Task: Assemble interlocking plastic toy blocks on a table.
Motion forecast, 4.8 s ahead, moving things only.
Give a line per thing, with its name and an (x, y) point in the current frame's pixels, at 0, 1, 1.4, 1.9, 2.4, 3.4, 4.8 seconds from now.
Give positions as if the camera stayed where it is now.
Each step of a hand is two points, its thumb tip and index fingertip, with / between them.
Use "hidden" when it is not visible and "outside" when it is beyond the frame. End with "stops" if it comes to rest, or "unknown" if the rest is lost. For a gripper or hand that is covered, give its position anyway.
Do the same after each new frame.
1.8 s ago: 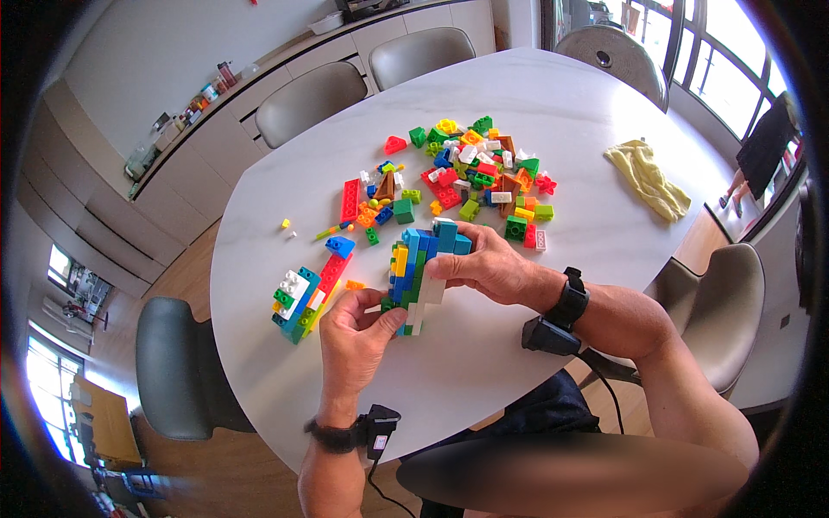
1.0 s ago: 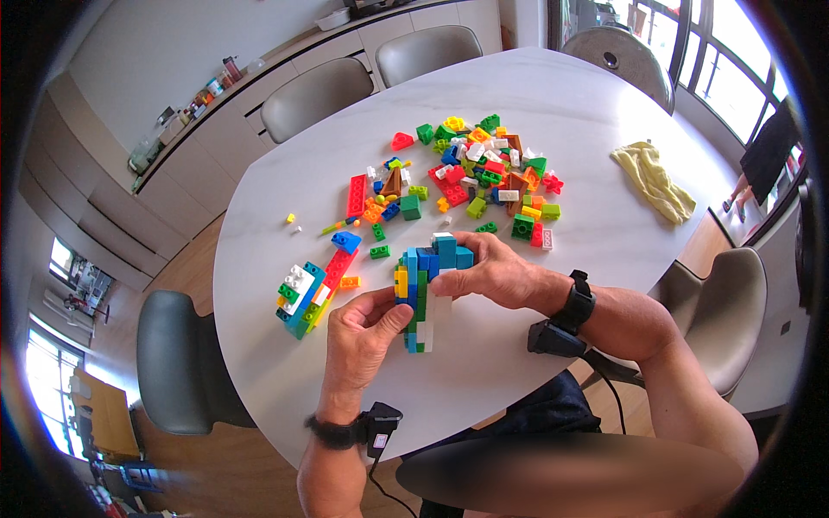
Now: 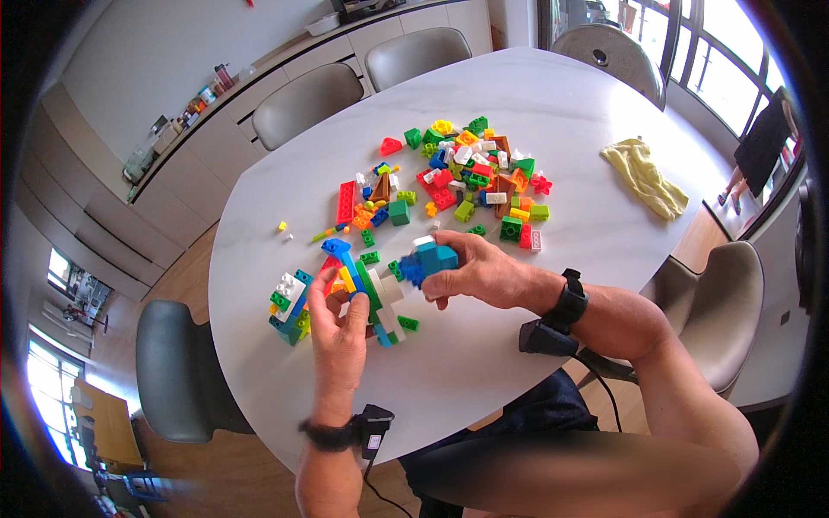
multicolored block assembly: (370, 298) (382, 277) (378, 276) (373, 274) (375, 270) (373, 273) (366, 273)
teal square brick: (446, 258) (417, 288) (410, 287) (439, 237) (430, 208) stops
teal rectangular brick: (429, 258) (392, 305) (388, 302) (377, 297) (379, 300) (400, 307) hidden
yellow brick: (347, 280) (375, 274) (373, 275) (363, 269) (367, 269) (369, 273) (361, 271)
dark blue brick: (411, 269) hidden hidden hidden hidden (388, 313) (394, 305)
left hand: (363, 292)/(347, 273) (414, 317)/(394, 287) (408, 315)/(389, 289) (391, 307)/(383, 287) (390, 308)/(384, 289) (416, 318)/(382, 289) (418, 319)/(389, 287)
right hand: (422, 281)/(417, 261) (416, 315)/(409, 285) (414, 306)/(409, 285) (433, 252)/(433, 217) (414, 316)/(409, 285) (415, 319)/(400, 273) (422, 272)/(418, 254)

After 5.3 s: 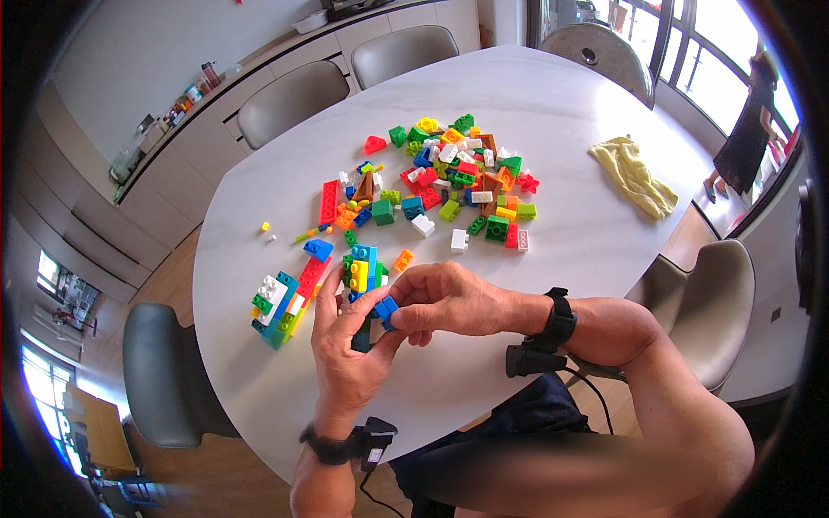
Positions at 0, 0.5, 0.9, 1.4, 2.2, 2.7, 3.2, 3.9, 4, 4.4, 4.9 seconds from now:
multicolored block assembly: (363, 275) (358, 274) (351, 275) (318, 278) (329, 284) (368, 287) (356, 300) (371, 301) (377, 302) (372, 305) (362, 317)
white square brick: hidden hidden hidden (339, 273) (352, 288) (392, 297) (393, 300) (431, 207) stops
yellow brick: (359, 275) (354, 274) (346, 273) (297, 265) (312, 267) (357, 272) (331, 298) (351, 302) (360, 306) (351, 304) (336, 312)
dark blue brick: (385, 311) (383, 309) (396, 282) (375, 243) stops
left hand: (412, 325)/(387, 287) (404, 324)/(382, 285) (398, 322)/(376, 283) (364, 307)/(321, 262) (354, 308)/(327, 278) (392, 315)/(337, 264) (375, 310)/(361, 291) (389, 317)/(376, 292) (399, 323)/(383, 297) (391, 324)/(379, 293) (377, 312)/(360, 289)
right hand: (394, 318)/(393, 314) (395, 300)/(388, 311) (402, 269)/(400, 291) (426, 243)/(424, 203) (406, 307)/(394, 283) (395, 308)/(387, 288) (401, 311)/(384, 287) (396, 313)/(391, 281) (394, 326)/(391, 291) (401, 301)/(388, 282) (401, 329)/(398, 294)

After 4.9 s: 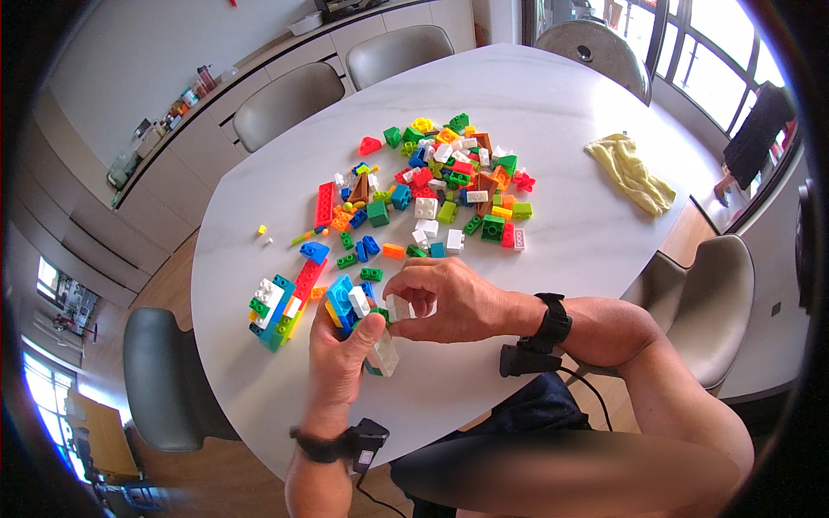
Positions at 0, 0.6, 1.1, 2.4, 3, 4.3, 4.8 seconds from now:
multicolored block assembly: (359, 319) (348, 323) (340, 318) (349, 304) (342, 300) (341, 319) (337, 314)
yellow brick: (333, 315) (320, 318) hidden (318, 300) (311, 303) (318, 336) (311, 328)
left hand: (374, 314)/(357, 291) (363, 309)/(357, 298) (321, 292)/(336, 286) (352, 304)/(351, 287) (348, 305)/(342, 284) (372, 317)/(363, 293) (354, 306)/(343, 288)
right hand: (398, 331)/(395, 295) (392, 311)/(387, 294) (402, 289)/(396, 264) (404, 277)/(393, 293) (394, 292)/(397, 296) (393, 319)/(389, 314) (402, 259)/(397, 280)

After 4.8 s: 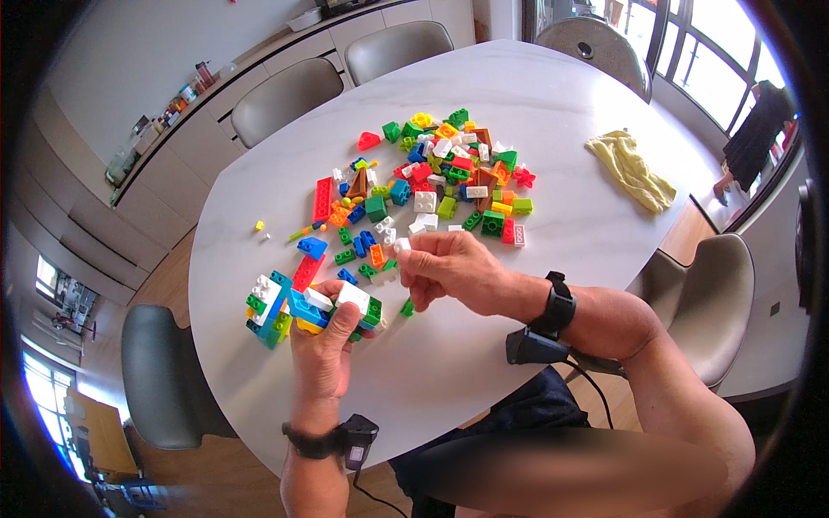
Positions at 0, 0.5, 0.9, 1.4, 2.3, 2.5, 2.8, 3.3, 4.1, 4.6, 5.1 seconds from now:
multicolored block assembly: (334, 311) (335, 312) (359, 320) (354, 318) (344, 314) (339, 313) (350, 317) (333, 312) (329, 306) (380, 314) (383, 317)
yellow brick: (308, 325) (315, 328) (351, 337) (345, 335) (334, 332) (329, 332) (342, 338) (320, 331) (332, 315) (381, 325) (381, 325)
light blue brick: hidden hidden hidden hidden (321, 307) (317, 312) (331, 314) (309, 309) (323, 294) (389, 300) (392, 299)
left hand: (351, 304)/(340, 284) (353, 302)/(345, 286) (410, 327)/(383, 293) (400, 324)/(382, 295) (390, 321)/(372, 295) (382, 317)/(359, 291) (396, 322)/(376, 293) (373, 316)/(348, 282) (372, 301)/(353, 284) (414, 325)/(382, 293) (410, 335)/(402, 302)
right hand: (400, 256)/(395, 277) (404, 250)/(397, 236) (389, 308)/(387, 305) (392, 312)/(391, 306) (393, 276)/(385, 285) (392, 275)/(388, 290) (386, 304)/(397, 319) (409, 242)/(405, 222) (408, 250)/(408, 228) (396, 323)/(373, 285) (397, 316)/(387, 304)

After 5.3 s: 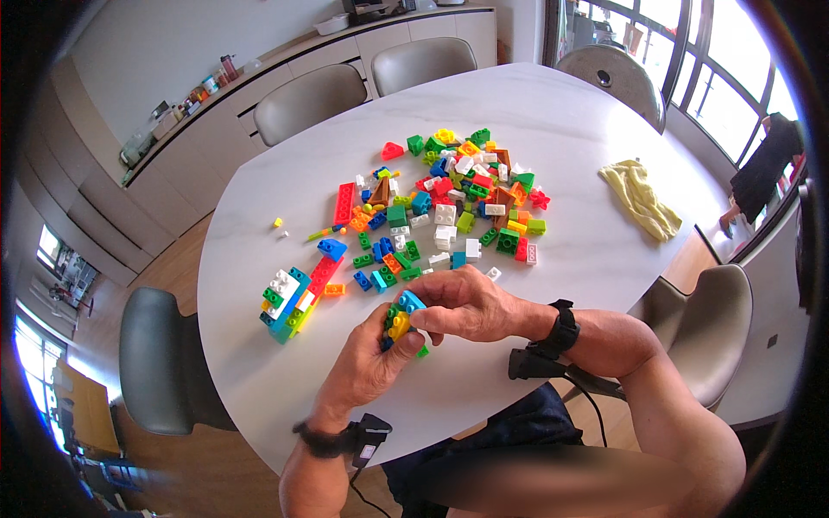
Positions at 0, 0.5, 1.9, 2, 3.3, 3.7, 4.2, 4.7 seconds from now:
multicolored block assembly: (402, 320) (404, 321) (407, 322) (405, 323) (372, 319) (369, 320) (391, 309) (400, 301)
yellow brick: (399, 326) (402, 325) (398, 316) (394, 312) (367, 315) (349, 296) (413, 402) (413, 402)
light blue brick: (411, 303) (414, 304) (411, 301) (410, 299) (403, 300) (435, 242) (430, 250) (430, 250)
left hand: (424, 336)/(417, 309) (424, 336)/(424, 311) (412, 323)/(403, 298) (409, 324)/(402, 296) (400, 314)/(388, 291) (359, 298)/(362, 271) (378, 301)/(377, 279) (365, 293)/(359, 272)
right hand: (416, 318)/(404, 309) (418, 316)/(401, 301) (411, 318)/(412, 308) (411, 315)/(413, 309) (416, 305)/(413, 316) (425, 256)/(431, 280) (404, 334)/(414, 312) (405, 320)/(404, 303)

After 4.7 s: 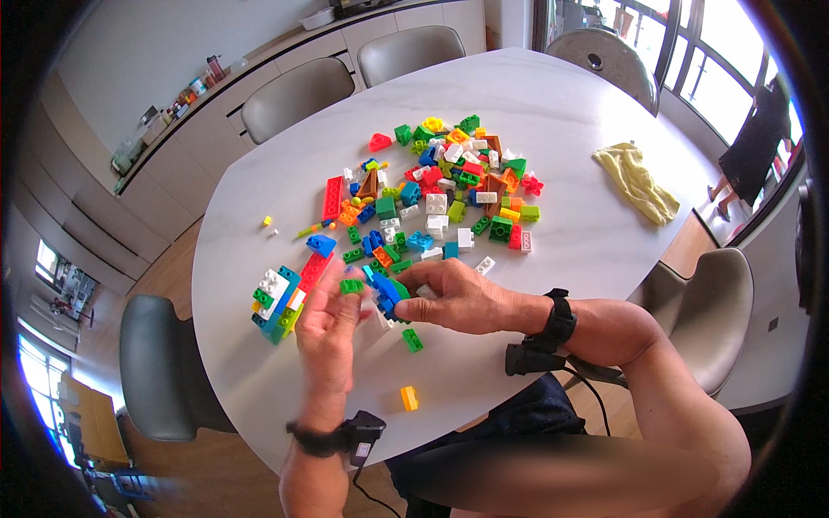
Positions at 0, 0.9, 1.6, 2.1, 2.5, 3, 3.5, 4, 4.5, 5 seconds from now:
multicolored block assembly: (391, 295) (393, 288) (387, 294) (390, 284) (392, 294) (392, 298) (391, 306) (397, 293) (394, 296) (406, 270)
left hand: (355, 289)/(348, 267) (348, 289)/(349, 273) (375, 301)/(373, 287) (378, 307)/(343, 264) (423, 326)/(374, 261) (405, 323)/(379, 266) (405, 321)/(390, 286) (382, 301)/(352, 266) (393, 316)/(384, 288) (365, 300)/(354, 275)
right hand: (396, 315)/(396, 297) (399, 300)/(400, 302) (397, 312)/(397, 308) (397, 292)/(402, 302) (398, 295)/(402, 311) (396, 307)/(404, 312) (398, 333)/(402, 299) (400, 299)/(401, 301) (399, 302)/(402, 302) (411, 266)/(418, 298)

